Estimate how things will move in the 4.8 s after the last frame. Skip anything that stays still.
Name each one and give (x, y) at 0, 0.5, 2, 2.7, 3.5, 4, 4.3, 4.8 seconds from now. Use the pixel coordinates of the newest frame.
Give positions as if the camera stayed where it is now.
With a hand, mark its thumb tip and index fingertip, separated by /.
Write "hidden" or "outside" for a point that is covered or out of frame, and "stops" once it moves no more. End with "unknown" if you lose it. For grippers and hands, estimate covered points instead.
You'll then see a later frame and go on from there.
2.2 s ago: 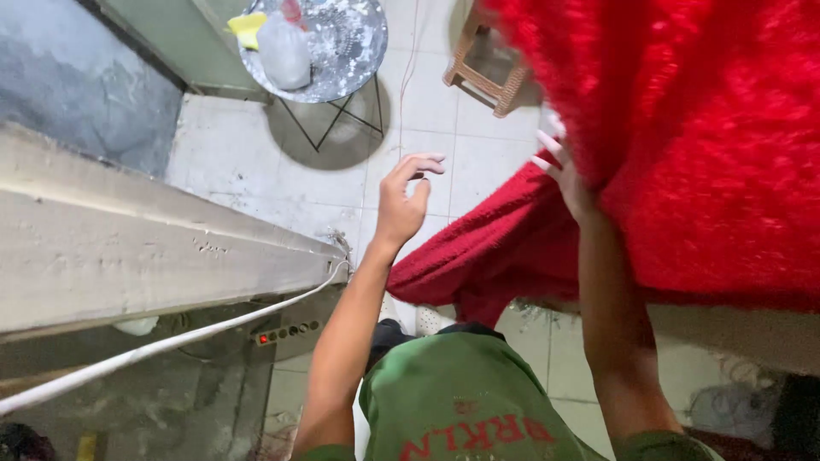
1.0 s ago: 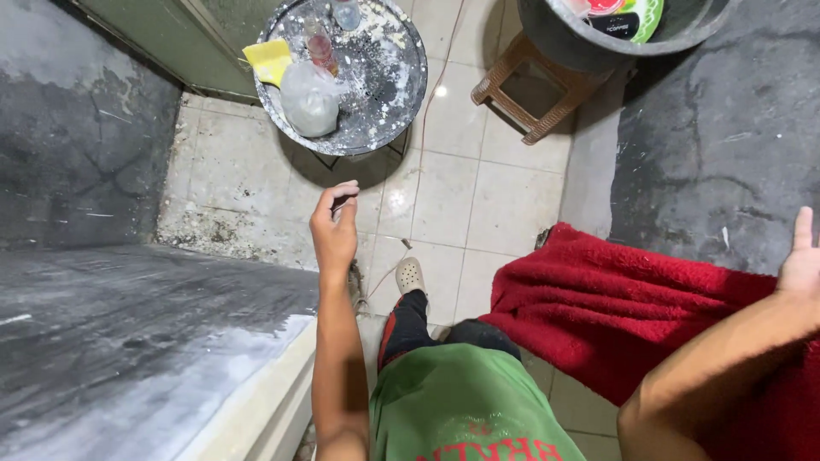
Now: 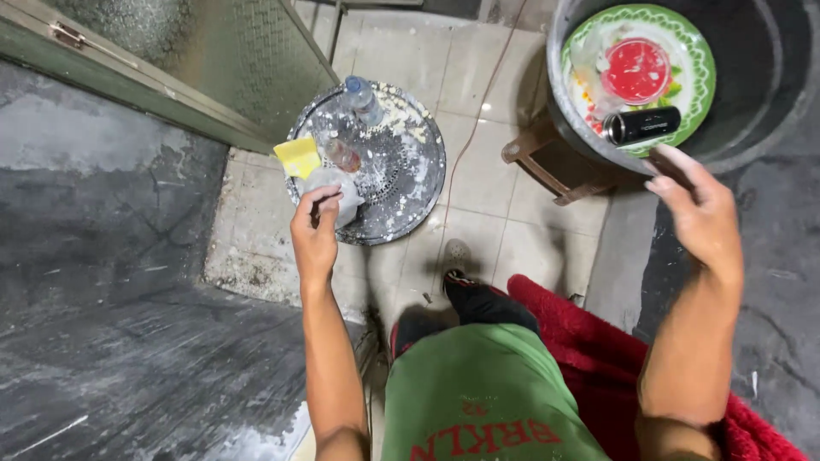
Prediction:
red fleece curtain: (596, 365) (407, 391) stops
clear bottle with red label: (342, 154) (342, 154) (342, 154) (348, 159) (339, 157) (321, 161) (297, 186) (266, 211)
left hand: (333, 204)/(335, 193) (322, 167)/(322, 155) (303, 173)/(297, 162) (348, 162)/(326, 131) (333, 154)/(312, 133) (313, 161)/(285, 144) (275, 174)/(255, 169) (257, 195)/(233, 194)
right hand: (657, 181)/(659, 148) (507, 139)/(507, 92) (362, 162)/(366, 155) (345, 101)/(341, 46) (360, 105)/(353, 79) (354, 100)/(347, 75) (344, 99)/(350, 69) (344, 154)/(341, 146)

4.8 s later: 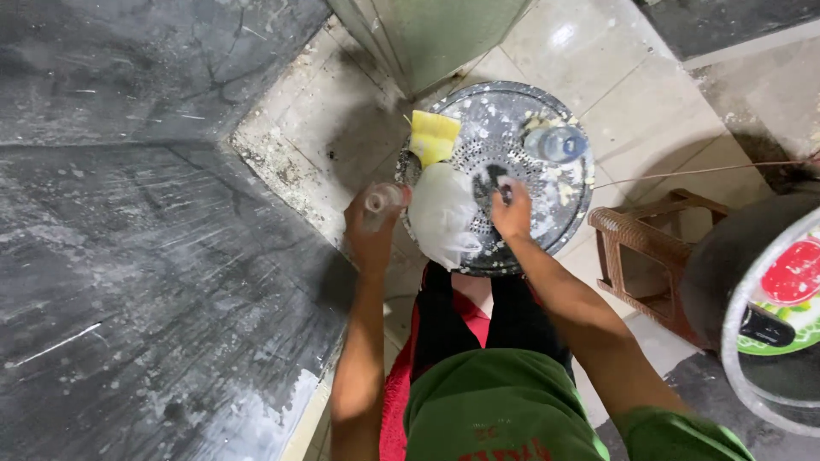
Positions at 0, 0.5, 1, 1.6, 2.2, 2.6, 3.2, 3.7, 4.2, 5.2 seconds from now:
yellow paintbrush: (433, 140) (433, 140) (433, 142) (439, 141) (459, 116) (498, 196) (573, 201) (586, 245) (590, 284) (667, 295)
clear bottle with red label: (382, 202) (374, 223) (364, 225) (364, 225) (371, 208) (399, 196) (499, 223) (575, 273) (566, 316) (647, 390)
left hand: (398, 207)/(371, 188) (383, 231)/(368, 212) (374, 239)/(355, 216) (375, 236)/(357, 215) (376, 220)/(360, 199) (411, 209)/(392, 181) (504, 234)/(497, 193) (567, 288)/(588, 250) (546, 330)/(573, 306) (634, 368)/(655, 341)
right hand: (498, 194)/(500, 182) (424, 174)/(425, 166) (415, 171)/(439, 166) (421, 163)/(432, 164) (448, 145)/(453, 150) (491, 223)/(498, 215) (571, 235)/(565, 236) (586, 294)/(603, 268) (605, 337)/(597, 301) (666, 323)/(666, 301)

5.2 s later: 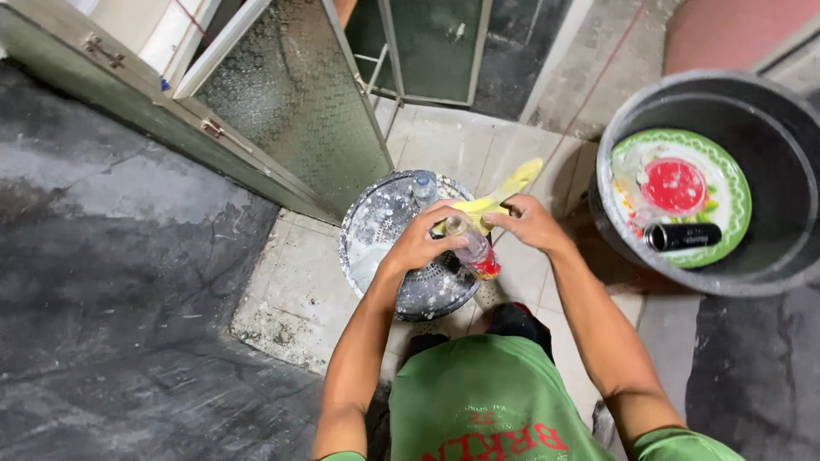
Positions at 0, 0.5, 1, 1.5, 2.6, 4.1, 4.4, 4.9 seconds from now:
red fleece curtain: (441, 358) (441, 358) (441, 358) (441, 358) (441, 358) outside outside outside
yellow paintbrush: (487, 207) (527, 167) (484, 206) (435, 278) outside outside outside outside
clear bottle with red label: (471, 247) (464, 189) (449, 199) (405, 293) outside outside outside outside
left hand: (463, 243)/(464, 221) (447, 187)/(442, 169) (453, 196)/(437, 184) (400, 285)/(382, 283) outside outside outside outside
right hand: (487, 218)/(483, 208) (530, 156)/(516, 154) (481, 198)/(453, 193) (433, 270)/(412, 278) outside outside outside outside

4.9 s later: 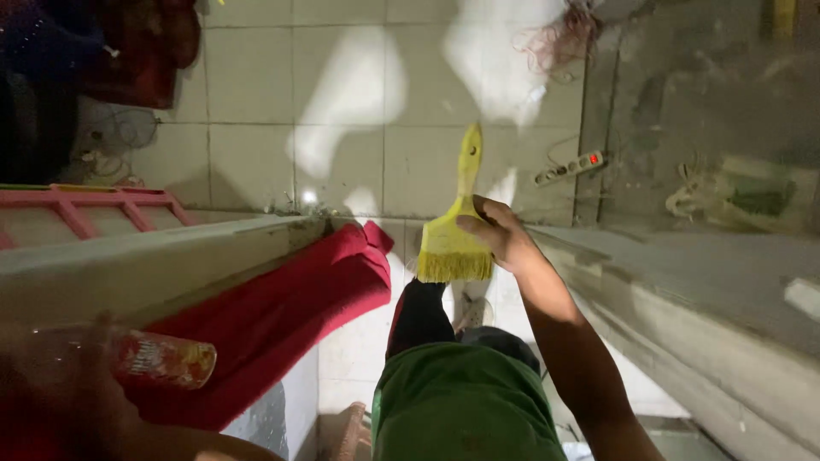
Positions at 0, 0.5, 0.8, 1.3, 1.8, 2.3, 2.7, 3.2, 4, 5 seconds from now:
red fleece curtain: (231, 339) (229, 303) outside stops
yellow paintbrush: (457, 233) (403, 90) outside outside outside outside outside outside outside outside
clear bottle with red label: (135, 357) (223, 115) (252, 37) outside outside outside outside outside outside outside
left hand: (84, 338)/(46, 339) (224, 98)/(172, 70) (262, 3)/outside outside outside outside outside outside outside outside
right hand: (460, 224)/(449, 211) (419, 83)/(411, 75) outside outside outside outside outside outside outside outside

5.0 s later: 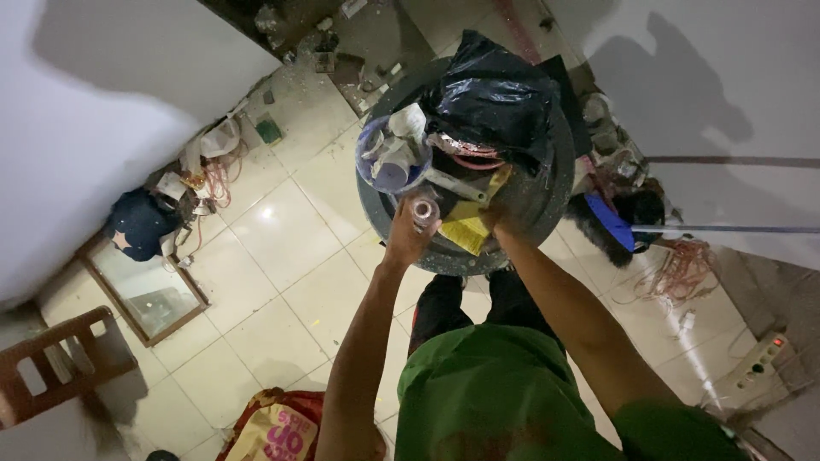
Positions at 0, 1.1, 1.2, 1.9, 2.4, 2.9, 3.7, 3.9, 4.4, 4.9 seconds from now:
left hand: (439, 222)/(426, 197) (448, 213)/(417, 182) (449, 213)/(418, 182) (429, 238)/(395, 204) (401, 232)/(391, 206) (475, 229)/(479, 209) (786, 398)/(812, 383) outside outside outside
right hand: (478, 198)/(477, 207) (495, 205)/(504, 205) (494, 203)/(502, 199) (502, 211)/(501, 212) (512, 228)/(512, 227) (555, 263)/(568, 243) outside outside outside outside

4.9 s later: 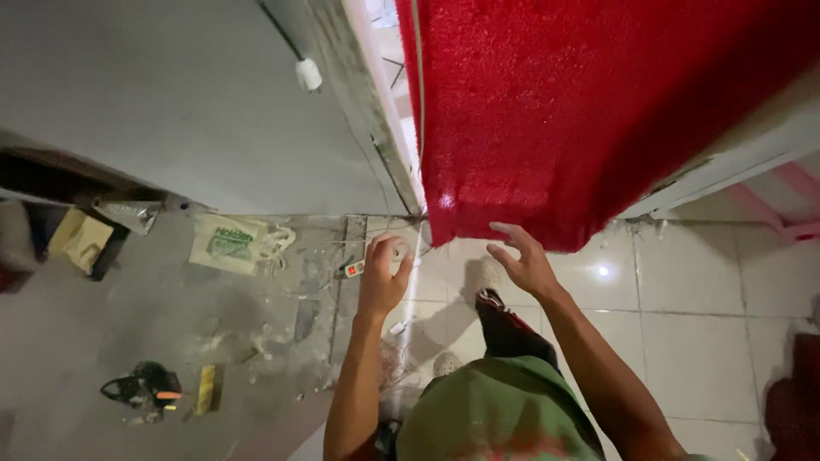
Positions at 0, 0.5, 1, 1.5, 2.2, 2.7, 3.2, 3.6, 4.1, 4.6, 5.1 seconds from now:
red fleece curtain: (577, 109) (577, 109) (566, 8) (642, 40) (694, 61) (691, 89) (688, 114) (675, 119) (631, 58) (611, 43) (611, 43)
left hand: (410, 257)/(401, 240) (474, 78)/(471, 58) (441, 5)/outside outside outside outside outside outside outside outside outside
right hand: (489, 247)/(491, 225) (493, 90)/(491, 76) (431, 25)/(420, 10) (513, 2)/(511, 1) outside unknown

